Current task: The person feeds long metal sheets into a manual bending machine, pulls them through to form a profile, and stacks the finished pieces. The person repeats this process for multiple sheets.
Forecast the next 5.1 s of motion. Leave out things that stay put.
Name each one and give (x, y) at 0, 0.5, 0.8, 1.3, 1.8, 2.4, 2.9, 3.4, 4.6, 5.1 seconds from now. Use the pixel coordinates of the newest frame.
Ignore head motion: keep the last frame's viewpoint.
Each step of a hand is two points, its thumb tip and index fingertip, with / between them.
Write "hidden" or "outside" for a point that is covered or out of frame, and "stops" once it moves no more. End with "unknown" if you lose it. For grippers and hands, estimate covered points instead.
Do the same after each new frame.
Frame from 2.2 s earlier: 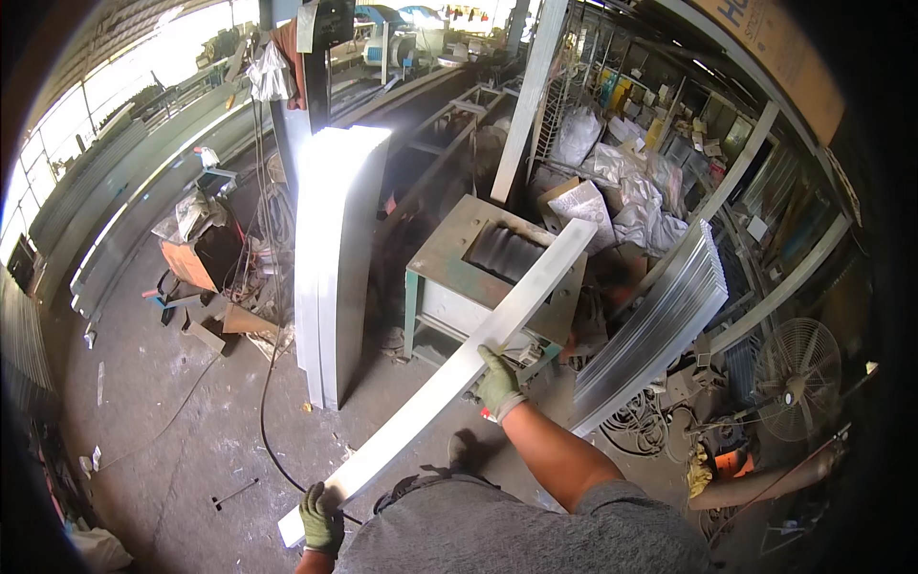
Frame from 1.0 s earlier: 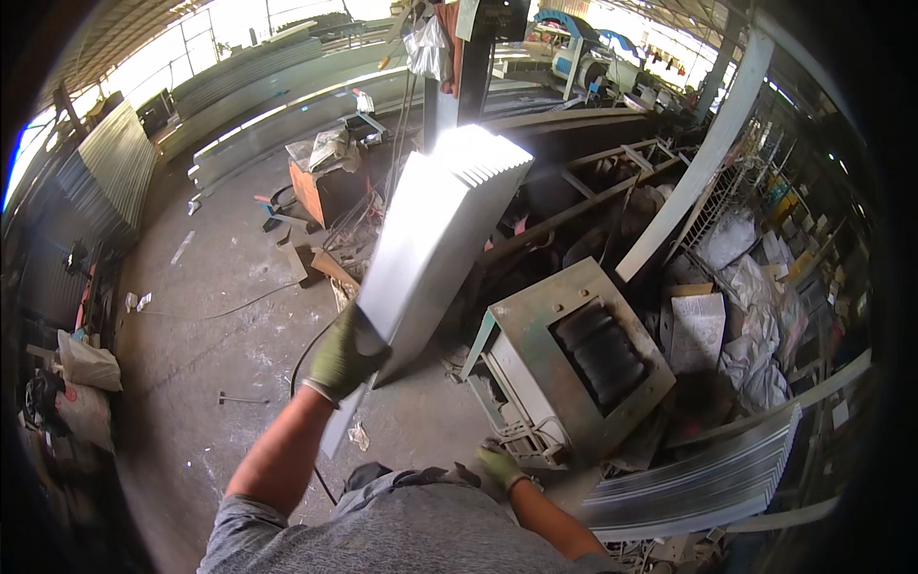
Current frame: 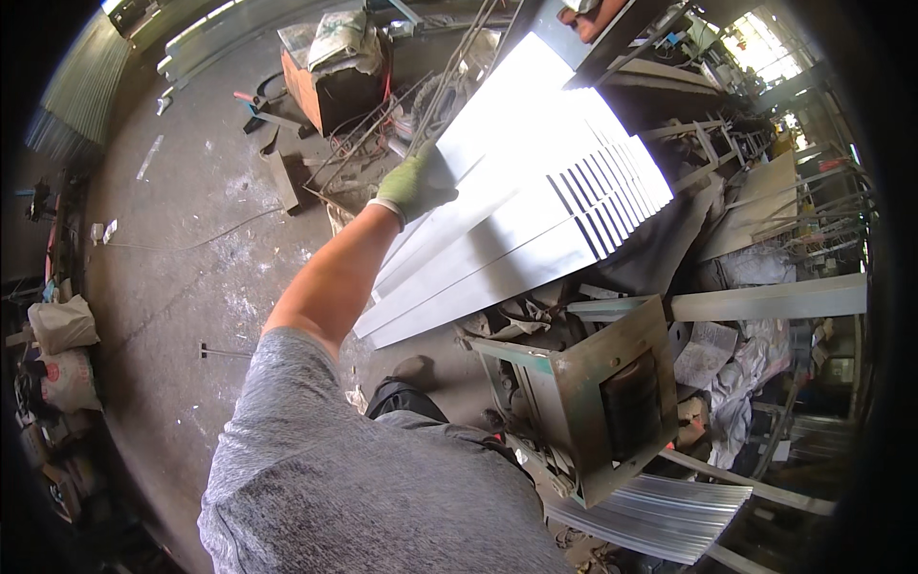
long flat silver metal strip: (450, 161) (464, 190) (482, 196) (493, 196) (494, 180) hidden hidden hidden hidden hidden
long flat silver metal strip: hidden hidden hidden hidden hidden hidden (628, 539) (633, 539) outside (581, 568)
left hand: (456, 196)/(435, 138) (472, 207)/(449, 161) (479, 231)/(463, 185) (484, 221)/(472, 210) (484, 213)/(478, 196) (374, 350)/(367, 344) (403, 366)/(395, 358) (376, 406)/(360, 395) (423, 431)/(417, 413) (443, 484)/(466, 450)
right hand: (522, 468)/(521, 469) (510, 497)/(509, 499) (512, 492)/(511, 494) (510, 488)/(507, 490) (502, 486)/(498, 488) (508, 514)/(505, 517) (588, 533)/(592, 548) (641, 531)/(640, 553) (618, 573)/outside outside

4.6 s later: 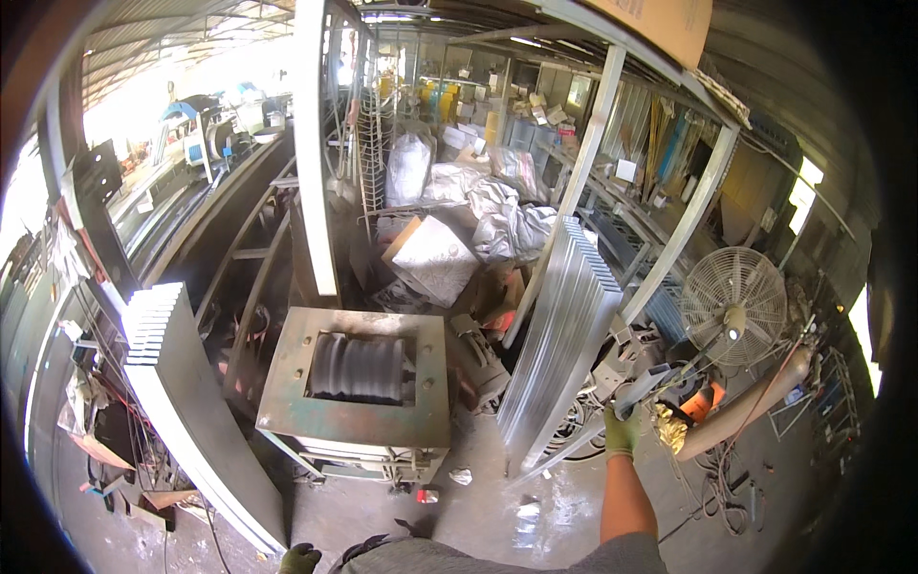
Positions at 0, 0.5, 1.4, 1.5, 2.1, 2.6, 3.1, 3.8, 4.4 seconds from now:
long flat silver metal strip: (600, 423) (481, 486) (367, 447) (362, 456) (351, 427) (346, 472) (341, 524) (344, 499) (357, 355)
left hand: (317, 553)/(309, 548) (353, 566)/(328, 531) outside outside outside outside outside outside (346, 495)/(341, 506)
right hand: (607, 406)/(632, 397) (547, 433)/(547, 427) (367, 442)/(357, 451) (363, 442)/(355, 452) (343, 402)/(347, 426) (336, 444)/(347, 455) (328, 523)/(342, 525) (331, 478)/(343, 478) (435, 508)/(443, 510)

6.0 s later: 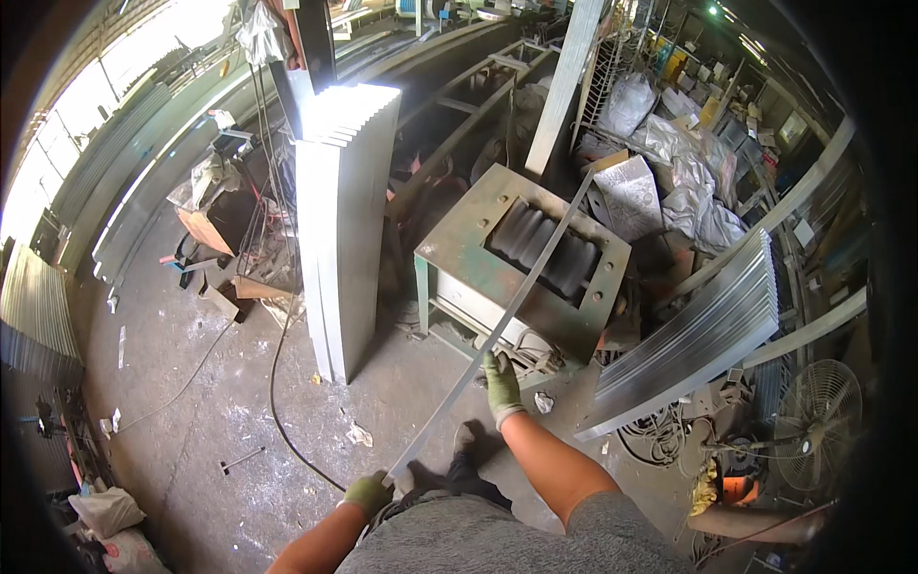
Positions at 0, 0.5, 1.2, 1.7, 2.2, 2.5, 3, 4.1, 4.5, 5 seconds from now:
long flat silver metal strip: (502, 326) (468, 386) (522, 298) (530, 284) (513, 318) (495, 347) (470, 384) (518, 301) (558, 230) (566, 214)
left hand: (394, 483)/(387, 481) (342, 541)/(337, 535) (446, 415)/(429, 425) (450, 398)/(439, 416) (420, 443)/(414, 454) (399, 473)/(392, 482) (362, 511)/(360, 516) (430, 432)/(412, 437) (506, 321)/(484, 326) (506, 320)/(498, 319)
right hand: (486, 355)/(490, 356) (423, 436)/(455, 401) (514, 274)/(518, 260) (519, 271)/(518, 262) (495, 313)/(496, 301) (472, 350)/(474, 336) (431, 407)/(434, 387) (480, 324)/(488, 306) (516, 296)/(521, 278) (513, 276)/(513, 265)

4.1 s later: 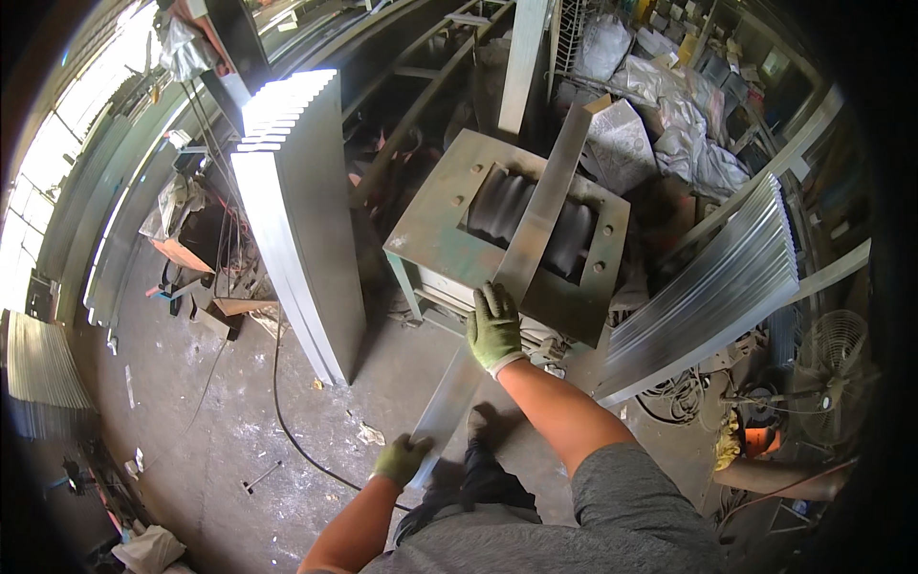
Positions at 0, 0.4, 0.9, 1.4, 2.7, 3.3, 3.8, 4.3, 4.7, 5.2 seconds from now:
long flat silver metal strip: (509, 284) (544, 196) (551, 178) (552, 184) (540, 194) (551, 186) (535, 217) (539, 208) (539, 223) (534, 247)
left hand: (433, 440)/(416, 444) (499, 309)/(476, 315) (499, 307)/(490, 305) (525, 278)/(513, 276) (501, 307)/(485, 310) (525, 262)/(503, 277) (478, 349)/(484, 336) (492, 334)/(480, 334) (491, 358)/(469, 373) (489, 364)/(473, 378)
right hand: (469, 317)/(475, 295) (506, 280)/(510, 258) (499, 259)/(497, 246) (499, 215)/(512, 227) (489, 239)/(491, 234) (503, 213)/(508, 214) (474, 281)/(478, 278) (478, 267)/(481, 266) (481, 264)/(485, 262) (480, 274)/(488, 276)

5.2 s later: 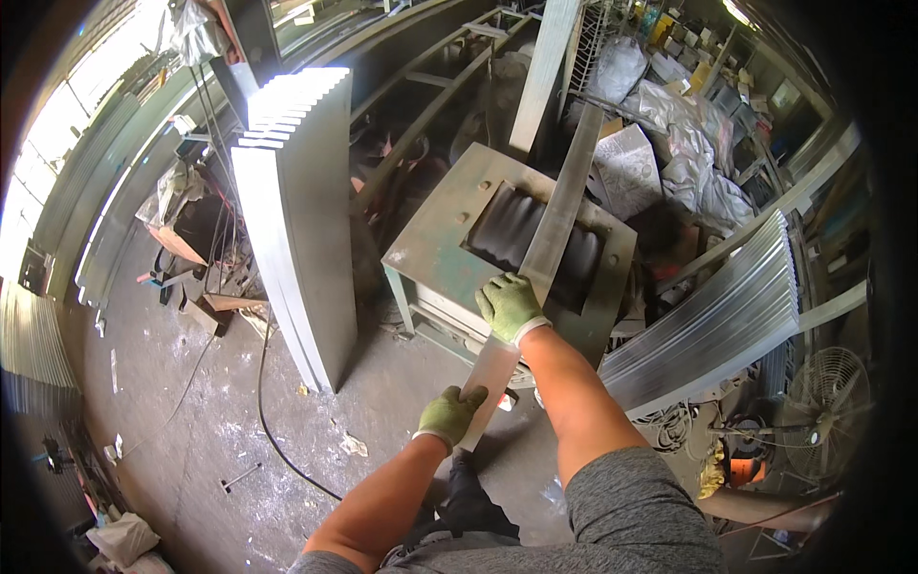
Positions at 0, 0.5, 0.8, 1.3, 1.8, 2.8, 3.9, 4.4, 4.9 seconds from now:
long flat silver metal strip: (538, 273) (519, 297) (533, 261) (517, 304) (486, 366) (489, 341) (491, 345) (458, 409) (480, 347)
left hand: (483, 390)/(464, 402) (439, 448)/(421, 453) (463, 393)/(440, 402) (434, 466)/(413, 471) (387, 510)/(382, 513) (389, 490)/(396, 483) (390, 518)/(387, 507) (345, 566)/(341, 554) (374, 510)/(369, 503)
right hand: (480, 296)/(488, 298) (436, 363)/(445, 363) (463, 299)/(470, 302) (459, 339)/(467, 338) (421, 409)/(431, 405) (429, 380)/(448, 379) (404, 407)/(425, 415) (353, 524)/(368, 519) (398, 424)/(397, 412)

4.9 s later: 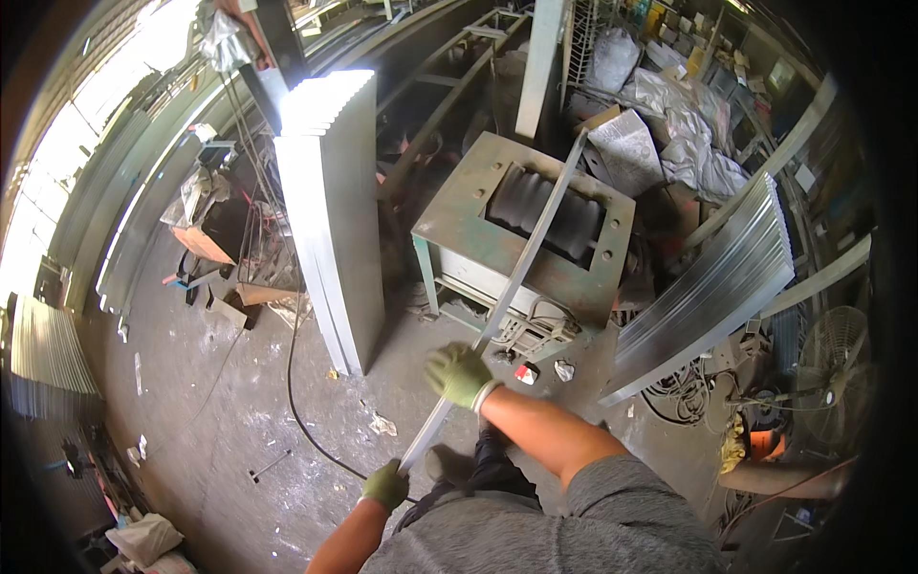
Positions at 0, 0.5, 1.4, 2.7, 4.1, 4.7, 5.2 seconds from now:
long flat silver metal strip: (502, 306) (549, 176) (544, 210) (533, 261) (490, 355) (473, 395) (502, 303)
left hand: (407, 472)/(402, 467) (494, 298)/(477, 299) (477, 349)/(466, 354) (467, 394)/(451, 408) (395, 496)/(395, 503) (366, 540)/(366, 544) (424, 449)/(410, 453)
right hand: (431, 376)/(430, 366) (568, 418)/(569, 413) (552, 369)/(550, 368) (518, 240)/(520, 236) (454, 371)/(457, 356) (412, 443)/(416, 425) (471, 320)/(480, 294)

